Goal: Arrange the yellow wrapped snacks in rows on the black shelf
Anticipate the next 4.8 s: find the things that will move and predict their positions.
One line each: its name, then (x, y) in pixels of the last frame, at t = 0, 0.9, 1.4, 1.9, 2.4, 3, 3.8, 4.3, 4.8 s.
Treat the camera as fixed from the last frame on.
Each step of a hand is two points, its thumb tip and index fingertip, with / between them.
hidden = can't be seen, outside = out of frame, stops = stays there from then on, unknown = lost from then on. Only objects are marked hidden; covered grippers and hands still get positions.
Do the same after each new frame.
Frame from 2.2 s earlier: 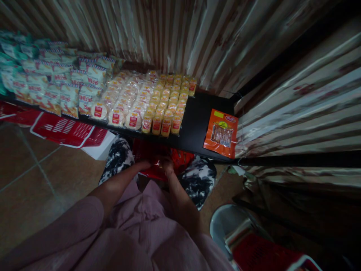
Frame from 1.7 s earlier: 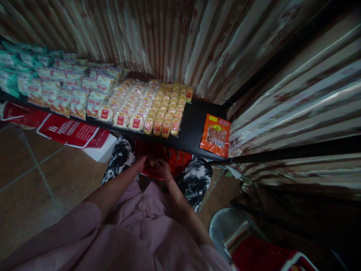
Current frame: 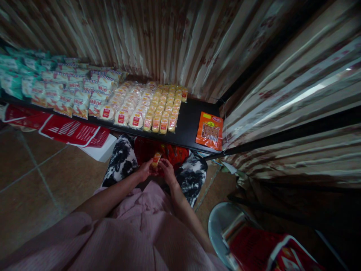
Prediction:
yellow wrapped snack with red label: (156, 160) (159, 159) (160, 161) (156, 161) (155, 162) (159, 158) (166, 158) (174, 154) (187, 139)
left hand: (152, 159)/(158, 165) (155, 159)/(158, 163) (157, 162)/(157, 161) (153, 155)/(155, 155) (152, 155)/(153, 157) (155, 155)/(156, 153) (163, 162)/(160, 159) (171, 159)/(168, 156) (183, 143)/(184, 142)
right hand: (160, 162)/(160, 161) (161, 158)/(163, 153) (162, 157)/(162, 155) (161, 160)/(160, 161) (160, 161)/(156, 160) (164, 159)/(160, 162) (168, 160)/(168, 158) (175, 156)/(176, 152) (187, 141)/(189, 137)

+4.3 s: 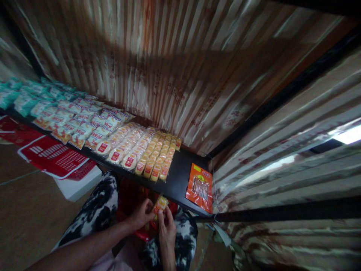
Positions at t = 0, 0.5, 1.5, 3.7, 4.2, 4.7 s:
yellow wrapped snack with red label: (160, 205) (176, 190) (182, 163) (179, 148) stops
left hand: (156, 215)/(153, 209) (172, 195)/(172, 194) (181, 172)/(182, 168) (181, 159)/(181, 153) unknown
right hand: (161, 211)/(162, 204) (176, 195)/(178, 189) (183, 168)/(184, 164) (180, 153)/(179, 152) unknown

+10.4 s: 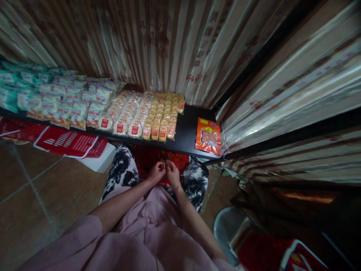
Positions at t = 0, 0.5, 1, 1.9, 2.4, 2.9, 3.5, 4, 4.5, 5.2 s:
yellow wrapped snack with red label: (164, 165) (165, 164) (162, 166) (162, 166) (163, 168) (162, 168) (163, 166) (163, 165) (168, 160) (182, 145)
left hand: (164, 170)/(164, 166) (164, 167)/(164, 163) (158, 166)/(162, 164) (159, 161)/(161, 161) (161, 160)/(160, 163) (161, 158)/(159, 162) (163, 160)/(161, 159) (162, 158)/(161, 160) (166, 159)/(165, 158) (176, 148)/(178, 147)
right hand: (168, 167)/(165, 162) (168, 167)/(170, 159) (166, 167)/(168, 157) (168, 164)/(167, 166) (169, 164)/(164, 171) (167, 165)/(162, 169) (167, 166)/(164, 164) (165, 168)/(164, 164) unknown

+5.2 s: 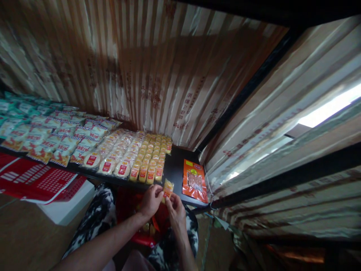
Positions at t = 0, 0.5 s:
yellow wrapped snack with red label: (168, 190) (171, 181)
left hand: (161, 193)/(163, 191) (170, 189)/(171, 183)
right hand: (167, 197)/(167, 194) (172, 187)/(172, 185)

